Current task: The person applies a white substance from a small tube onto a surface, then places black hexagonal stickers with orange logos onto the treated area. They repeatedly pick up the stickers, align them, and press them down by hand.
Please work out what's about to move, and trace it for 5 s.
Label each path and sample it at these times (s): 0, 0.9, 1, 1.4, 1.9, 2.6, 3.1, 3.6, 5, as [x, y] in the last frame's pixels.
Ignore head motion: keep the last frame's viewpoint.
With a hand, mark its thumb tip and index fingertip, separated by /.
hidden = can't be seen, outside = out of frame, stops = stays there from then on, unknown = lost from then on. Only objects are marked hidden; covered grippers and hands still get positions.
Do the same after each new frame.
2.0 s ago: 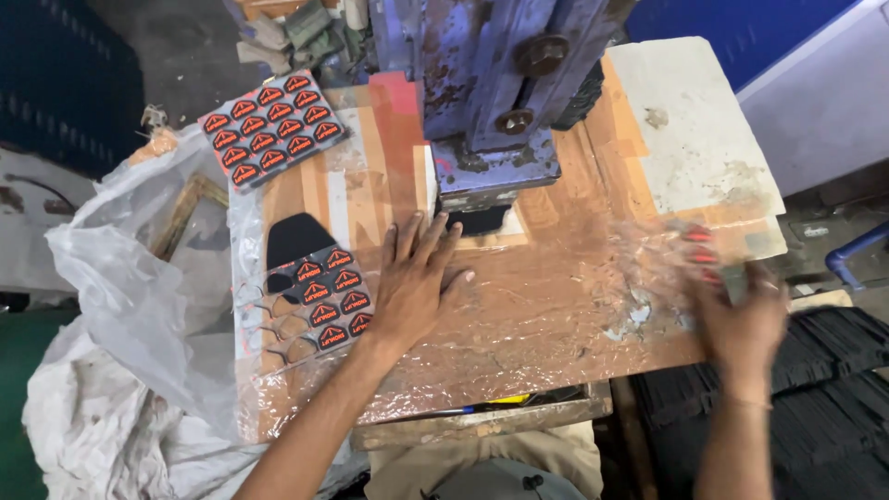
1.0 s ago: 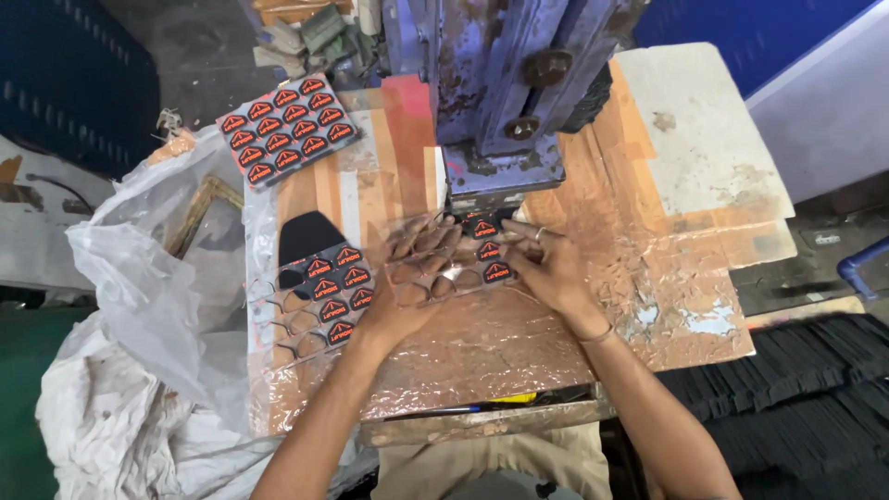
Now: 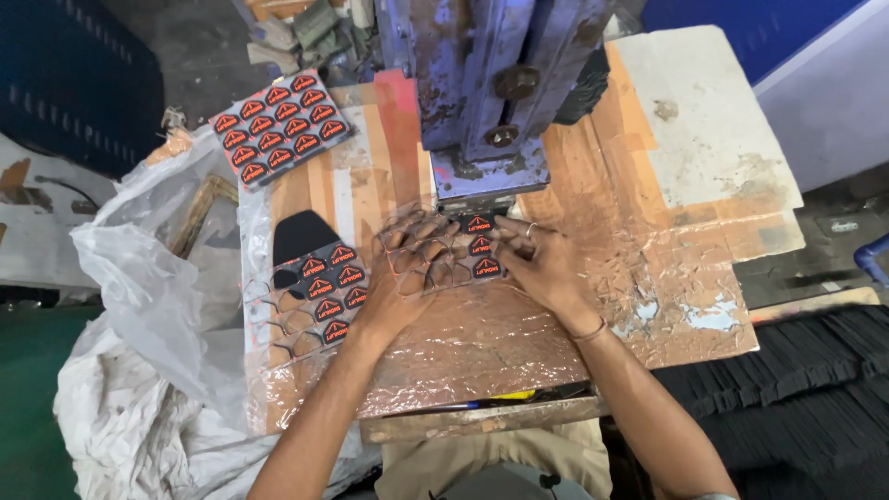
clear sheet of orange logo stickers: [442, 250] [436, 236] [436, 236] [436, 236] [436, 236] [441, 254] [346, 327] [282, 310] [282, 300]
clear sheet of orange logo stickers: [308, 301] [452, 341] [446, 335] [411, 423] [599, 264] [657, 269] [637, 284] [637, 284] [732, 297]
black fabric piece: [304, 246] [425, 289] [431, 276] [440, 280] [301, 279] hidden hidden hidden hidden
black fabric piece: [475, 221] [475, 221] [475, 221] [475, 221] [475, 221] [473, 209] [351, 256] [316, 232] [304, 229]
black fabric piece: hidden hidden hidden hidden hidden hidden [567, 104] [495, 263] [477, 219]
left hand: [452, 271]/[455, 225] [434, 310]/[432, 299] [444, 278]/[442, 275] [446, 270]/[430, 273] [314, 291]/[292, 264] [473, 212]/[447, 144] [364, 285]/[342, 243] [368, 252]/[315, 191] [460, 270]/[449, 225]
right hand: [497, 246]/[500, 214] [473, 325]/[475, 298] [474, 302]/[479, 282] [456, 429]/[458, 423] [659, 255]/[663, 240] [691, 222]/[713, 203] [566, 92]/[574, 75] [498, 357]/[512, 290] [757, 312]/[764, 311]

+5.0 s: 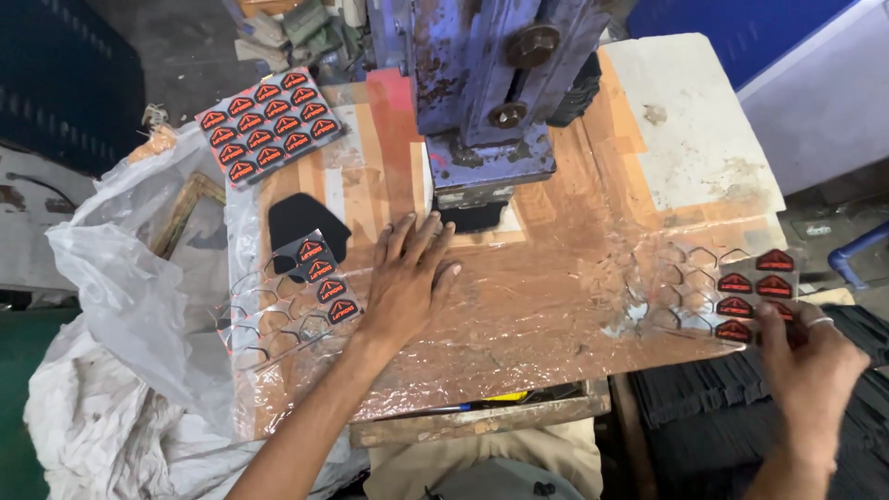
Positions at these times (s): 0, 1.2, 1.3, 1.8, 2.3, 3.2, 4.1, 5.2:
clear sheet of orange logo stickers: [288, 303] [288, 303] [288, 303] [288, 303] [290, 362] [522, 350] [657, 270] [653, 279]
clear sheet of orange logo stickers: [722, 292] [457, 220] [458, 219] [458, 222] [458, 222] [458, 222] [467, 223] [285, 283]
black fabric piece: [306, 233] [306, 233] [306, 233] [306, 233] [295, 322] [443, 288] hidden hidden
black fabric piece: [472, 217] [472, 217] [472, 217] [472, 217] [472, 217] [472, 217] [474, 201] [289, 246]
left hand: [458, 268]/[448, 224] [457, 269]/[449, 221] [457, 267]/[450, 220] [407, 251]/[381, 210] [315, 328]/[299, 300] [451, 292]/[445, 270] [473, 210]/[450, 150] [429, 259]/[396, 202]
right hand: [746, 307]/[752, 306] [517, 239]/[521, 192] [517, 240]/[520, 192] [529, 259]/[530, 246] [530, 343]/[527, 316] [580, 311]/[572, 314] [695, 219]/[716, 202] [486, 297]/[493, 233]

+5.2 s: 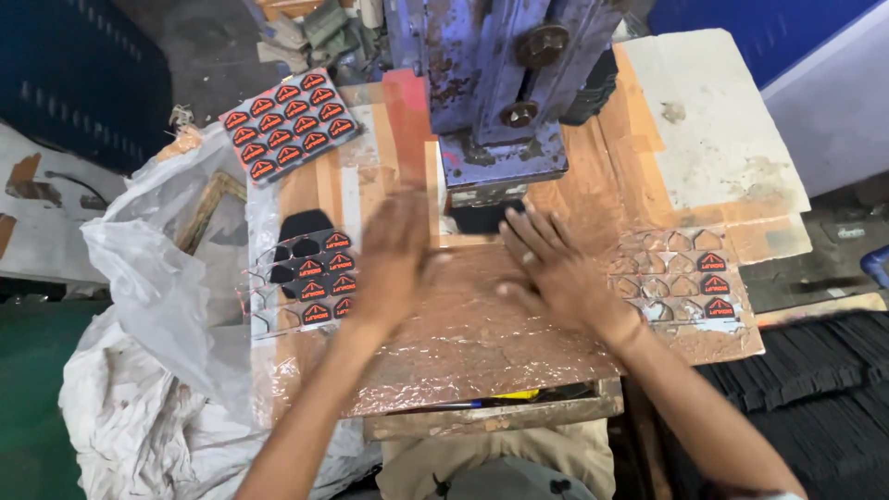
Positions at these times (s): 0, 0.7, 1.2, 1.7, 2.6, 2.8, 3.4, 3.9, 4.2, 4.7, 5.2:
clear sheet of orange logo stickers: [674, 279] [674, 279] [709, 296] [445, 235] [450, 218] stops
clear sheet of orange logo stickers: [300, 282] [300, 282] [300, 282] [300, 282] [300, 282] [300, 282] [286, 332] [461, 327] [465, 424] [608, 246] [662, 249]
black fabric piece: [307, 247] [307, 247] [307, 247] [307, 247] [307, 247] [307, 247] [260, 296] [450, 303] [457, 310] [273, 255] hidden
black fabric piece: [483, 218] [479, 208] [483, 213] [483, 213] [483, 213] [483, 213] [483, 213] [483, 213] [483, 213] [483, 213] [483, 199]
left hand: [443, 256]/[410, 199] [472, 263]/[459, 218] [469, 266]/[456, 219] [468, 267]/[456, 219] [464, 262]/[460, 216] [461, 263]/[457, 220] [282, 331]/[253, 314] [451, 266]/[445, 265] [464, 268]/[447, 291] [329, 276]/[324, 250] [474, 205]/[438, 131]
right hand: [500, 293]/[507, 229] [504, 247]/[508, 209] [763, 311]/[767, 308] [492, 248]/[481, 238] [504, 236]/[508, 208] [503, 239]/[506, 211] [528, 343]/[520, 306] [488, 288]/[481, 275] [524, 438]/[512, 432] [663, 248]/[671, 224] [709, 233]/[724, 210]

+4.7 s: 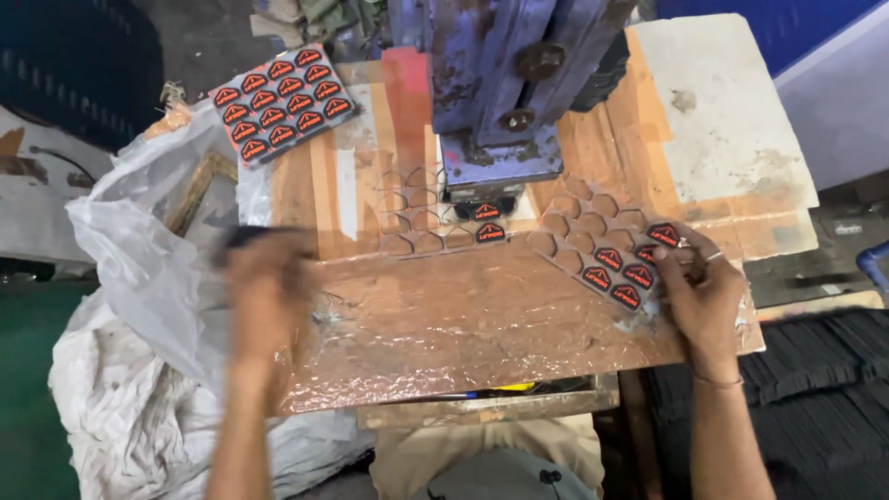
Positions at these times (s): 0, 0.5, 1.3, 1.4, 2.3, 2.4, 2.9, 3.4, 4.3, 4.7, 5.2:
clear sheet of orange logo stickers: [442, 211] [447, 218] [343, 285] [339, 296] [291, 270] stops
clear sheet of orange logo stickers: [606, 247] [659, 252] [642, 253] [642, 253] [642, 253] [642, 253] [645, 255] [582, 266] [459, 188] [458, 192] [457, 196]
black fabric piece: [485, 208] [481, 195] [352, 224] [350, 236] [323, 221] stops
black fabric piece: hidden hidden [605, 64] [617, 87] [477, 205] stops
left hand: [317, 268]/[312, 241] [471, 199]/[436, 120] [353, 275]/[351, 269] [350, 275]/[345, 272] [465, 255]/[455, 203] [466, 257]/[455, 204] [464, 257]/[454, 209] [460, 261]/[455, 211] [460, 260]/[452, 216] [461, 262]/[453, 207] [459, 262]/[452, 208]
right hand: [661, 251]/[670, 227] [708, 237]/[724, 215] [625, 58]/[636, 56] [646, 132]/[644, 133] [499, 249]/[500, 197] [502, 249]/[500, 198] [610, 267]/[666, 238] [640, 295]/[638, 271] [518, 209]/[519, 187] [520, 210]/[519, 202] [517, 210]/[516, 193]

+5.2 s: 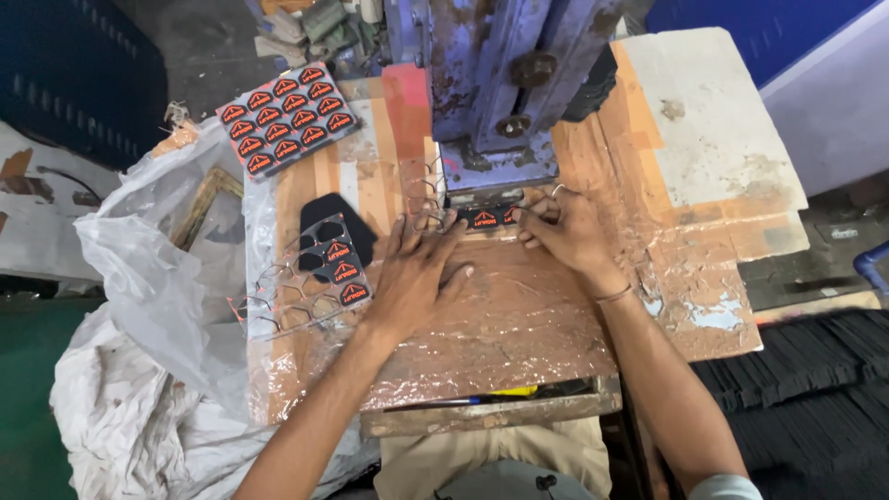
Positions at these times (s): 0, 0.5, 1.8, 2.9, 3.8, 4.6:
clear sheet of orange logo stickers: [304, 281] [371, 322] [581, 262] [645, 268] stops
clear sheet of orange logo stickers: [464, 203] [462, 207] [462, 207] [382, 308] [295, 258] [295, 258]
black fabric piece: [335, 232] [384, 276] [227, 252] hidden hidden hidden
black fabric piece: [483, 217] [483, 217] [483, 217] [396, 301] [292, 248] [292, 248]
black fabric piece: hidden hidden hidden [580, 92] [477, 213] [481, 212]
left hand: [468, 267]/[460, 215] [387, 300]/[374, 270] [306, 274]/[295, 242] [364, 347]/[371, 309] [469, 260]/[459, 210] [470, 263]/[459, 215]
right hand: [523, 215]/[520, 199] [545, 299]/[542, 272] [653, 256]/[662, 227] [582, 86]/[590, 75] [499, 263]/[505, 203] [499, 253]/[502, 210]

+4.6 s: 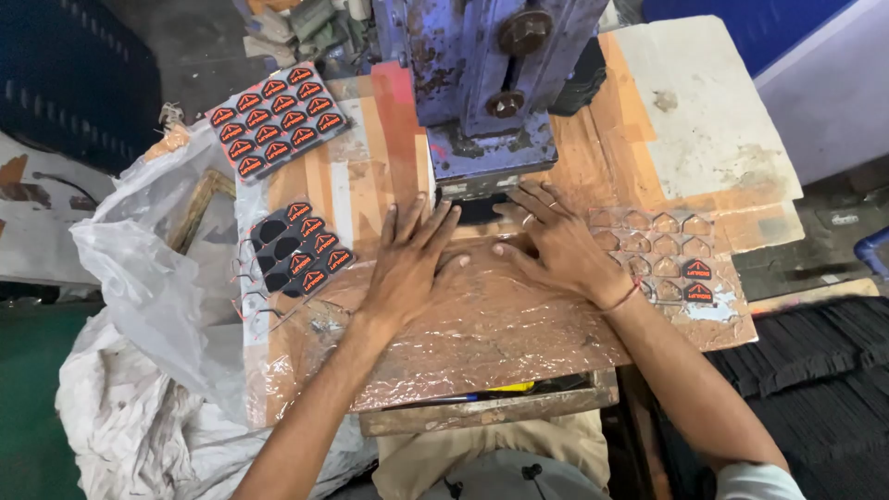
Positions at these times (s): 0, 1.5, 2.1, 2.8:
clear sheet of orange logo stickers: [653, 258] [445, 197] [435, 196] [436, 196]
right hand: [497, 252]/[499, 208] [506, 207]/[504, 193] [496, 223]/[499, 206] [497, 225]/[498, 209]

